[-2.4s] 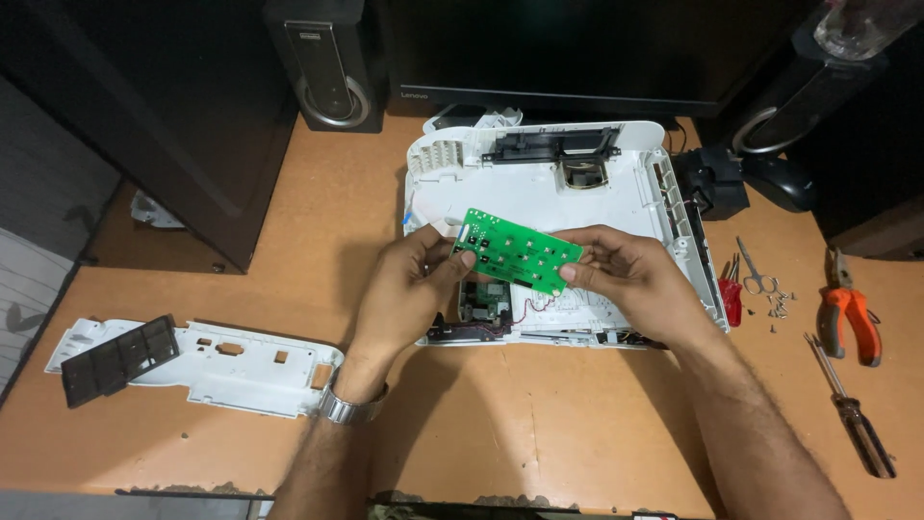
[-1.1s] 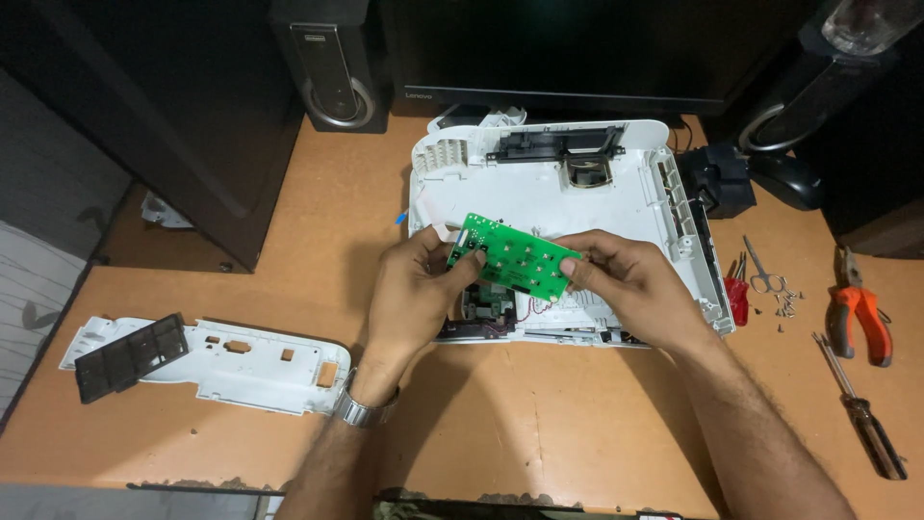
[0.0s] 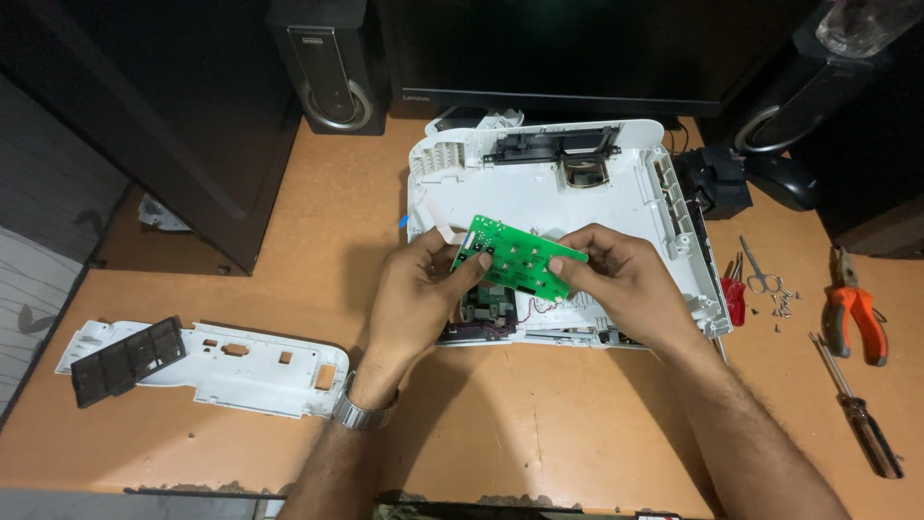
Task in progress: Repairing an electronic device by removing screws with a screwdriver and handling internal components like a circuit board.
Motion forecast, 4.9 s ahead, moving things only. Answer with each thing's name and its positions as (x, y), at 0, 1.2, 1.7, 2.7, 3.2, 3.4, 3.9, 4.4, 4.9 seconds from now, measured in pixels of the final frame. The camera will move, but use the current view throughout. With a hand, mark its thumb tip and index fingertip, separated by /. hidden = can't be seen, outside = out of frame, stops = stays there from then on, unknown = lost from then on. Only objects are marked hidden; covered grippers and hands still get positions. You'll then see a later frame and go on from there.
left hand: (489, 255)/(483, 237) (490, 254)/(487, 236) (494, 257)/(492, 250) (490, 262)/(491, 252) (483, 261)/(490, 257) (485, 257)/(489, 257) (481, 260)/(478, 268) (481, 258)/(483, 264) (483, 255)/(484, 262)
right hand: (553, 265)/(549, 254) (547, 261)/(548, 257) (537, 251)/(539, 250) (517, 260)/(526, 259) (517, 258)/(525, 259) (517, 253)/(525, 253) (509, 275)/(520, 260) (512, 274)/(523, 267) (511, 274)/(518, 259)

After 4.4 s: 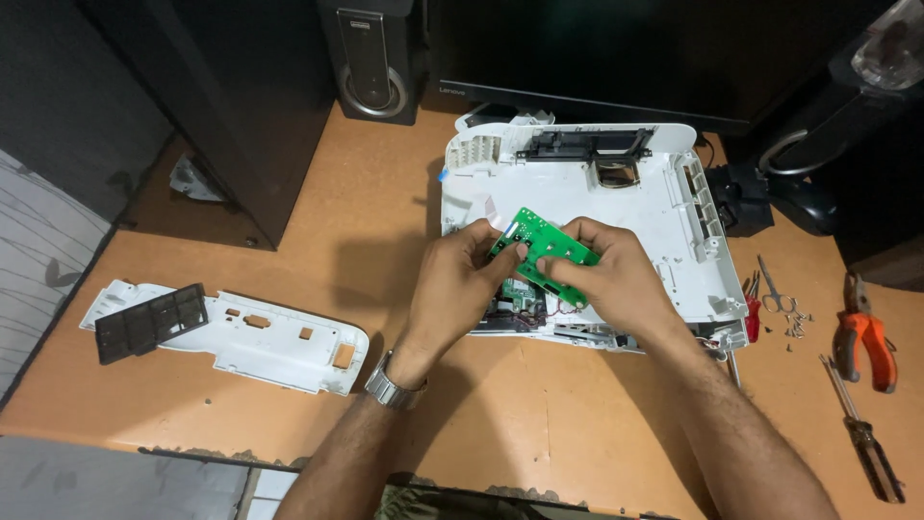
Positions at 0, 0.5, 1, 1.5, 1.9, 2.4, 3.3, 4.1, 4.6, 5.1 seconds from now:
left hand: (514, 251)/(513, 257) (516, 248)/(516, 254) (515, 245)/(515, 250) (519, 245)/(519, 250) (520, 246)/(522, 253) (516, 243)/(521, 258) (523, 245)/(527, 253) (525, 252)/(514, 245) (500, 231)/(514, 244) (496, 232)/(510, 243)
right hand: (540, 270)/(551, 264) (540, 269)/(547, 255) (562, 282)/(554, 246) (571, 236)/(557, 239) (563, 232)/(554, 248) (539, 238)/(553, 235) (549, 206)/(544, 242) (570, 246)/(567, 226) (567, 260)/(564, 226) (571, 274)/(563, 228)

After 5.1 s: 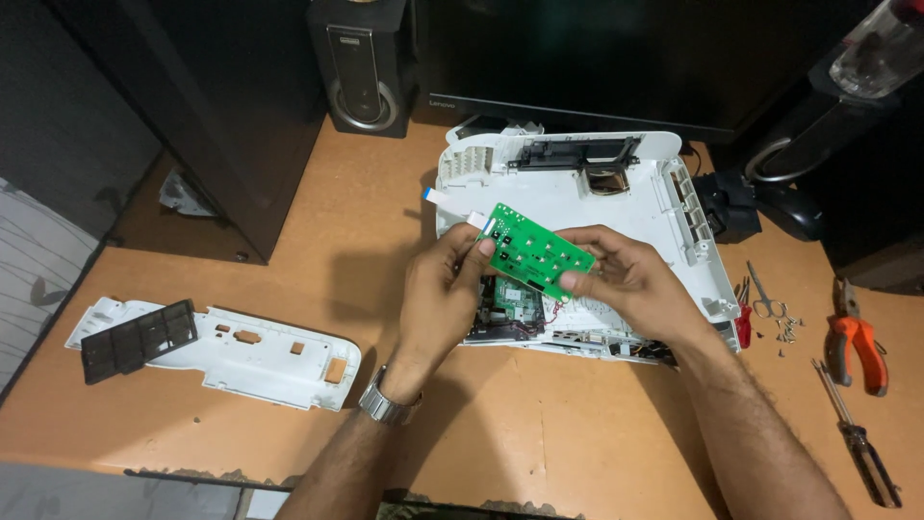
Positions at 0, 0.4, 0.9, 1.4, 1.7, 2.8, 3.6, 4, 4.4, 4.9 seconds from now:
right hand: (561, 282)/(553, 236) (551, 294)/(551, 238) (567, 268)/(549, 237) (575, 290)/(556, 239) (565, 297)/(550, 242) (563, 294)/(546, 241) (553, 301)/(543, 242) (549, 302)/(545, 241) (543, 299)/(539, 237) (522, 282)/(541, 263)

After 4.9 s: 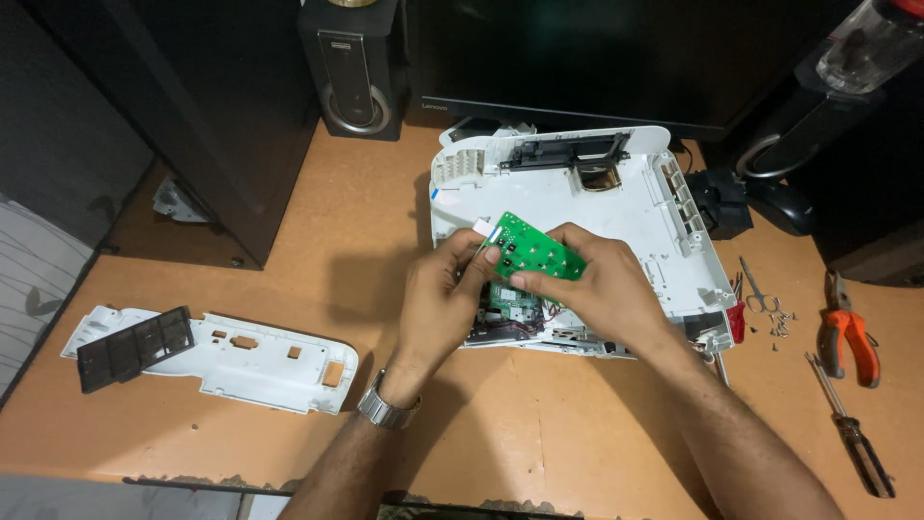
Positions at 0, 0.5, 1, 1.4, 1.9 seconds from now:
right hand: (517, 283)/(536, 263) (526, 293)/(517, 253) (553, 269)/(525, 227) (550, 279)/(522, 234) (561, 276)/(529, 234)

